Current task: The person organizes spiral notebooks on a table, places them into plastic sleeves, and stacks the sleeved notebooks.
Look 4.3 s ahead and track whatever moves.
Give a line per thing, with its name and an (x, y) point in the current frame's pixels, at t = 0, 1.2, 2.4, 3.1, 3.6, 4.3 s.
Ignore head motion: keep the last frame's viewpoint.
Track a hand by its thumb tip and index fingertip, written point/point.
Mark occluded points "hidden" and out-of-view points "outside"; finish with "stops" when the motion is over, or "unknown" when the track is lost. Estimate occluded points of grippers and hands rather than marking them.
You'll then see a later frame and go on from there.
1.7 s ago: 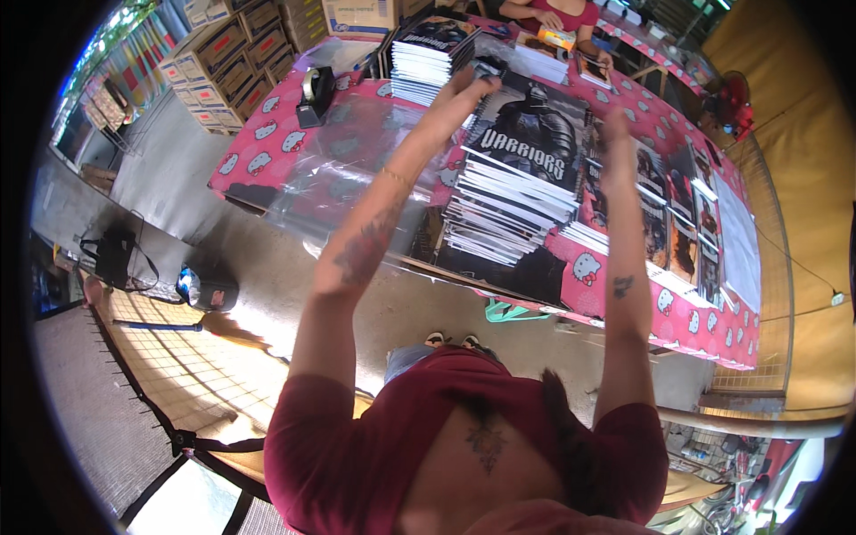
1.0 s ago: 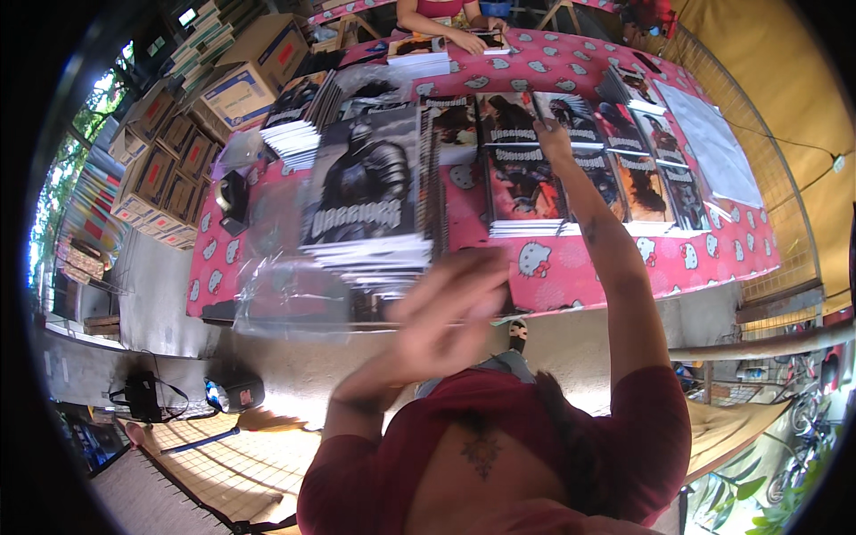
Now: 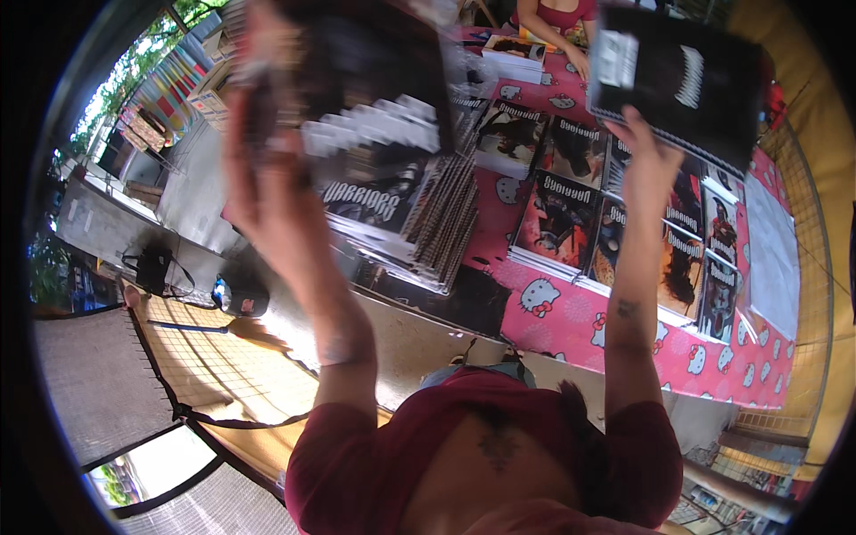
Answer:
hooded assassin Warriors notebook: (350, 87) (381, 155) (381, 155) hidden hidden hidden
red and black ninja Warriors notebook: (685, 198) (673, 193) (174, 85) (357, 153) (357, 153) hidden
white spartan Warriors notebook: (721, 225) (715, 220) (509, 115) hidden hidden hidden
orange Warriors notebook: (679, 277) (679, 277) (679, 277) (681, 272) (667, 261) (388, 156)
dark teal Warriors notebook: (718, 302) (718, 302) (718, 302) (720, 295) (786, 241) hidden
viking Warriors notebook: (610, 245) (610, 245) (610, 245) (610, 245) (617, 249) (627, 255)
left hand: (284, 133)/(241, 99) (659, 204)/(646, 188) (175, 119)/(202, 87) (664, 312)/(681, 288) (506, 180)/(555, 150) (505, 271)/(516, 217)
right hand: (636, 103)/(635, 97) (695, 225)/(705, 218) (528, 132)/(527, 83) (706, 270)/(723, 264) (773, 273)/(811, 270) (600, 291)/(628, 249)

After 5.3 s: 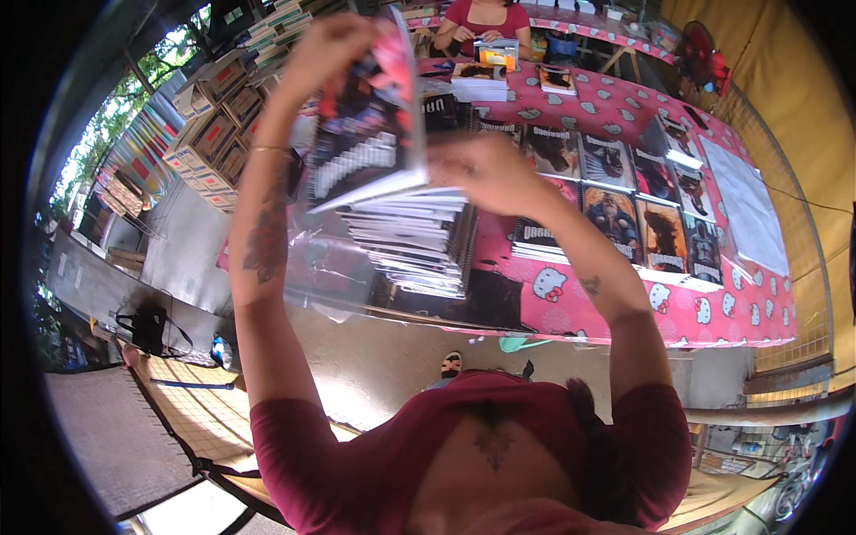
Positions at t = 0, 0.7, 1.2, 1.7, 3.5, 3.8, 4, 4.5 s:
red samurai Warriors notebook: (365, 114) (405, 151) (397, 152) (397, 152) hidden hidden hidden hidden
armored knight Warriors notebook: (425, 132) (425, 132) (425, 132) (376, 91) hidden hidden hidden hidden
dark gold Warriors notebook: hidden hidden (479, 123) (484, 41) (390, 167) (390, 167) hidden hidden
hooded assassin Warriors notebook: (551, 151) (551, 151) (551, 151) (551, 151) hidden (244, 64) (384, 163) (402, 149)
feathered chief Warriors notebook: (607, 162) (607, 162) (607, 162) hidden (626, 65) (439, 129) (465, 139) hidden
left hand: (371, 39)/(374, 39) (334, 112)/(357, 104) (393, 167)/(390, 153) (319, 66)/(328, 59) outside outside (416, 93)/(411, 68) (363, 122)/(365, 108)
right hand: (432, 171)/(427, 151) (491, 110)/(489, 97) (499, 174)/(502, 147) (526, 83)/(525, 72) (657, 93)/(667, 67) (459, 140)/(491, 83) (479, 139)/(490, 116) (442, 92)/(449, 100)

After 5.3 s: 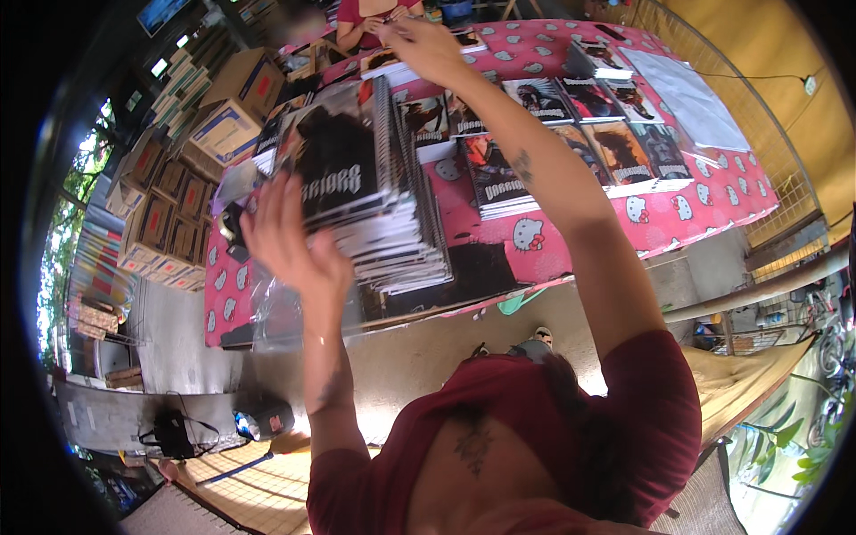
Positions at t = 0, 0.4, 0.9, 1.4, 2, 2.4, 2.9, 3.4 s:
hooded assassin Warriors notebook: (328, 158) (364, 111) (364, 111) (364, 111) hidden hidden hidden hidden
red and black ninja Warriors notebook: (590, 99) (590, 99) (597, 100) (578, 101) (162, 150) (325, 145) stops
white spartan Warriors notebook: (634, 102) (634, 102) (634, 102) (657, 59) (345, 125) hidden hidden hidden
orange Warriors notebook: (621, 151) (621, 151) (621, 151) (621, 151) (621, 151) (621, 151) (628, 149) (78, 204)
dark teal Warriors notebook: (663, 150) (663, 150) (663, 150) (663, 150) (663, 150) (663, 150) (668, 151) (626, 22)
left hand: (320, 226)/(295, 179) (602, 149)/(599, 130) (588, 85)/(597, 75) (575, 112)/(571, 99) (158, 139)/(150, 122) (531, 181)/(507, 128) (619, 151)/(617, 149) (143, 260)/(101, 252)
right hand: (377, 37)/(388, 34) (624, 111)/(631, 111) (605, 106)/(601, 92) (659, 71)/(667, 53) (372, 115)/(364, 76) (567, 137)/(578, 115) (643, 159)/(650, 146) (563, 18)/outside

